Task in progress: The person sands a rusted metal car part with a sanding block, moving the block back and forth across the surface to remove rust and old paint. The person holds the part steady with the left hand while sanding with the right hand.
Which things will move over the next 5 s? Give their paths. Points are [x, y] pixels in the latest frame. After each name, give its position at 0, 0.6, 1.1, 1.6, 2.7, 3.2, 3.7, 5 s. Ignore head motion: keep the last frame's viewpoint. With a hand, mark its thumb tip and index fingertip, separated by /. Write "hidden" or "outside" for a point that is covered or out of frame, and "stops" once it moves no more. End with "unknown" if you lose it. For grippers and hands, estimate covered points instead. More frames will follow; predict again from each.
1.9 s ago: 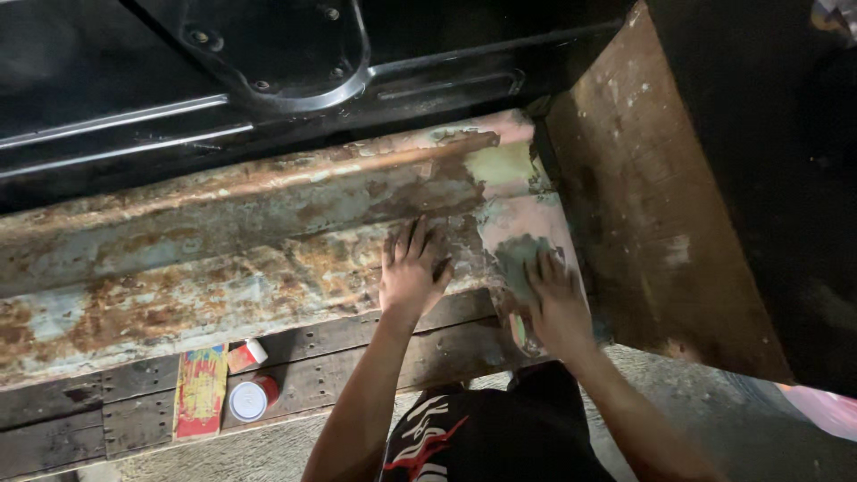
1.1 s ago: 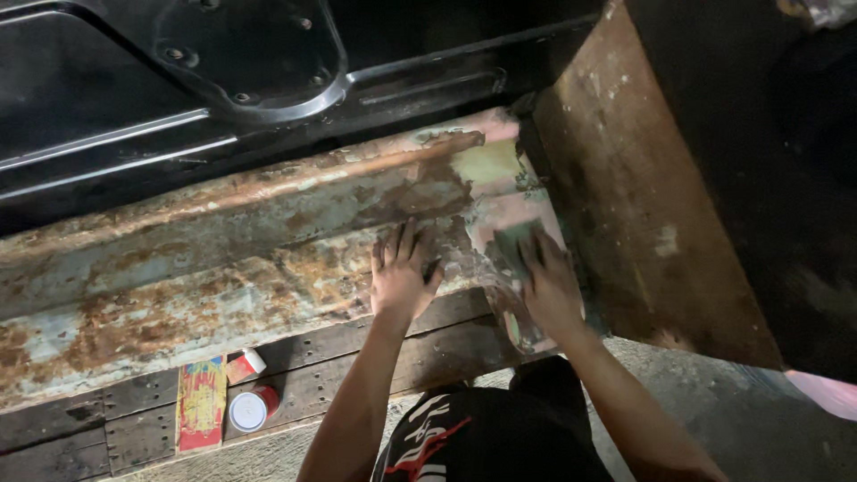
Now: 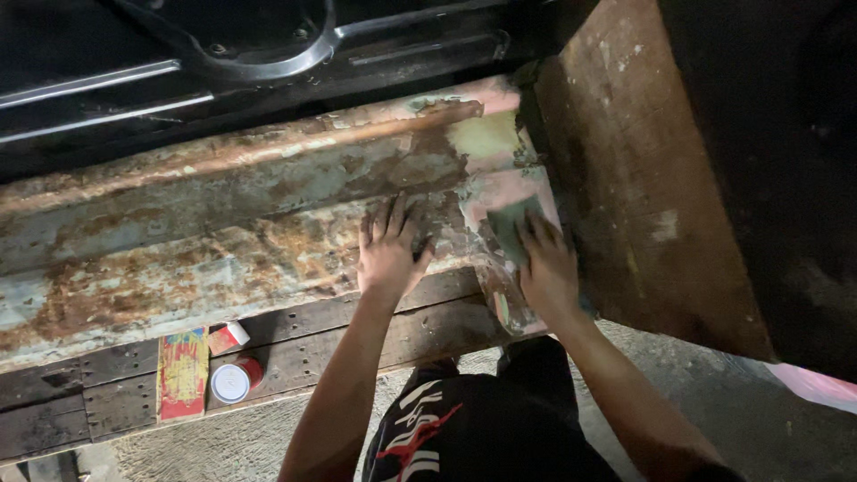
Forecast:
green sanding pad: [516, 228] [512, 268] [509, 277] [517, 270] [507, 247] [516, 267] [520, 267] [506, 270]
right hand: [523, 262]/[521, 229] [526, 290]/[516, 249] [521, 297]/[513, 259] [514, 290]/[514, 254] [523, 263]/[521, 238] [523, 283]/[513, 254] [531, 256]/[527, 243] [519, 288]/[510, 257]

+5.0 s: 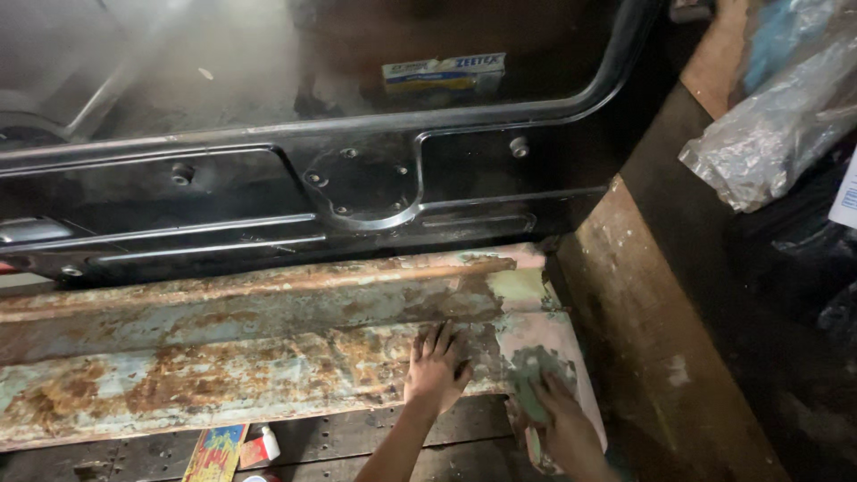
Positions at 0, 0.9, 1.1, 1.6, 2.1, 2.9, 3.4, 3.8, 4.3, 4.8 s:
green sanding pad: [534, 391] [543, 366] [539, 401] [547, 409] [547, 411] [558, 374] [553, 379] [553, 373] [548, 367] [562, 378]
left hand: [469, 367]/[459, 332] [471, 364]/[460, 331] [471, 365]/[462, 331] [471, 366]/[461, 333] [469, 367]/[459, 335] [468, 368]/[460, 330] [496, 383]/[497, 341] [496, 385]/[496, 343] [497, 384]/[494, 343] [506, 383]/[501, 348]
right hand: [547, 410]/[538, 379] [545, 389]/[542, 356] [548, 427]/[538, 384] [551, 434]/[546, 394] [556, 435]/[548, 395] [562, 396]/[560, 366] [555, 408]/[553, 363] [555, 391]/[555, 360] [549, 392]/[551, 363] [571, 410]/[558, 371]

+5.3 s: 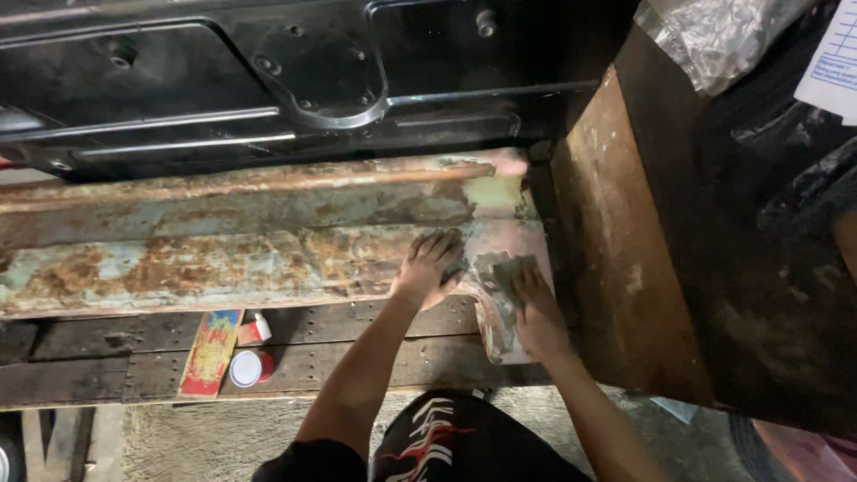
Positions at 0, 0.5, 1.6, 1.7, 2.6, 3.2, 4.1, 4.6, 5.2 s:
green sanding pad: [516, 281] [523, 271] [515, 285] [515, 295] [512, 309] [521, 286] [515, 298] [514, 288] [526, 281]
right hand: [518, 305]/[516, 272] [525, 294]/[526, 264] [524, 314]/[516, 282] [523, 319]/[515, 280] [526, 333]/[514, 296] [530, 322]/[519, 284] [527, 327]/[513, 291] [522, 328]/[513, 290] [525, 306]/[515, 271]

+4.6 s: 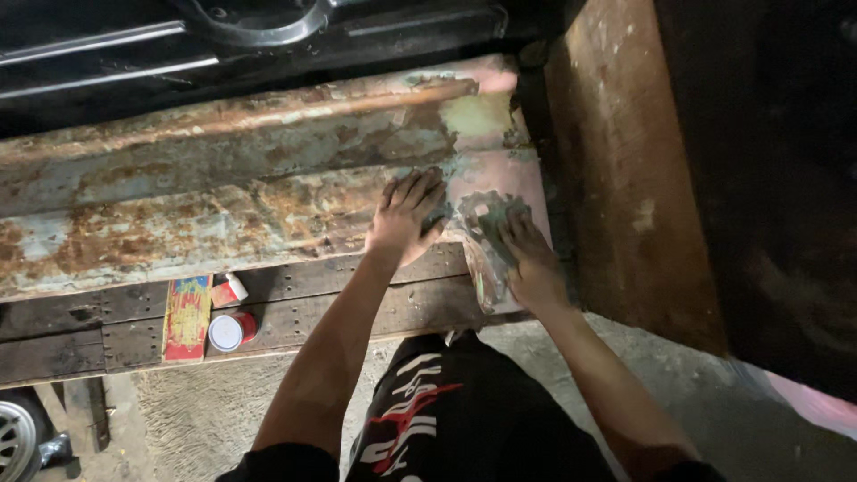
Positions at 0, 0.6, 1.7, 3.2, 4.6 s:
green sanding pad: [506, 234] [520, 227] [509, 261] [508, 233] [483, 248]
right hand: [516, 278]/[506, 237] [520, 255]/[506, 217] [509, 280]/[499, 252] [512, 254]/[495, 223] [483, 268]/[475, 239]

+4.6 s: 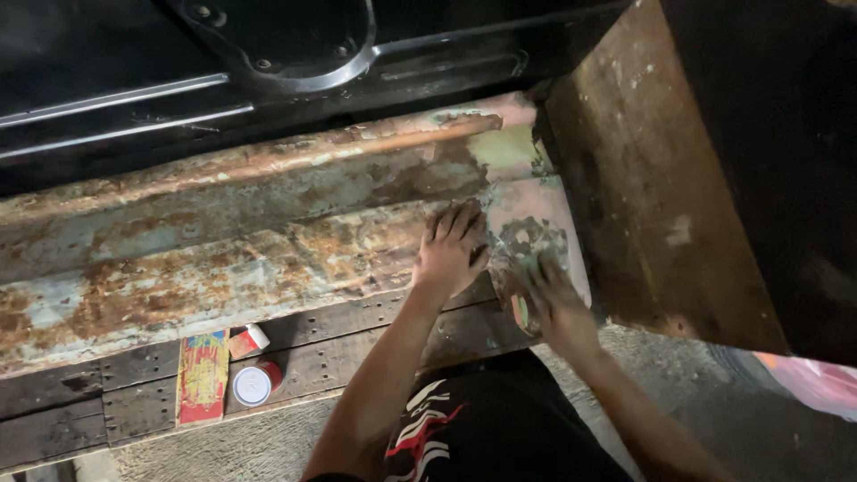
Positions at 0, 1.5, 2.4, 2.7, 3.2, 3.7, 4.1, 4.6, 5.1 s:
green sanding pad: [534, 277] [559, 275] [546, 294] [559, 245] [563, 232] [565, 243] [563, 273] [556, 274] [548, 249]
right hand: [536, 296]/[527, 268] [556, 289]/[558, 265] [559, 321]/[544, 290] [560, 266]/[557, 236] [561, 251]/[562, 240] [560, 259]/[560, 242] [561, 291]/[557, 264] [552, 294]/[553, 261] [549, 274]/[542, 246]

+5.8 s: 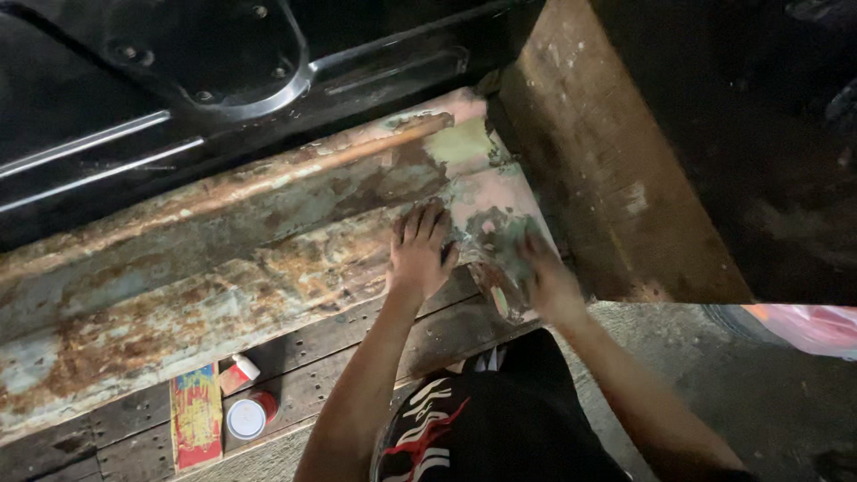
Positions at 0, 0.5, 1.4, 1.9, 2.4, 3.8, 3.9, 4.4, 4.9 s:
green sanding pad: [517, 246] [529, 231] [528, 224] [519, 234] [520, 265] [525, 259] [529, 279] [514, 257] [496, 229]
left hand: [456, 245]/[445, 208] [456, 247]/[446, 208] [458, 246]/[445, 210] [455, 247]/[444, 210] [457, 244]/[445, 209] [430, 250]/[407, 210] stops
right hand: [532, 272]/[520, 240] [525, 256]/[523, 224] [532, 255]/[528, 226] [533, 276]/[520, 251] [530, 293]/[517, 267] [543, 277]/[525, 241] [544, 288]/[517, 258] [536, 290]/[515, 254] [517, 267]/[498, 233]

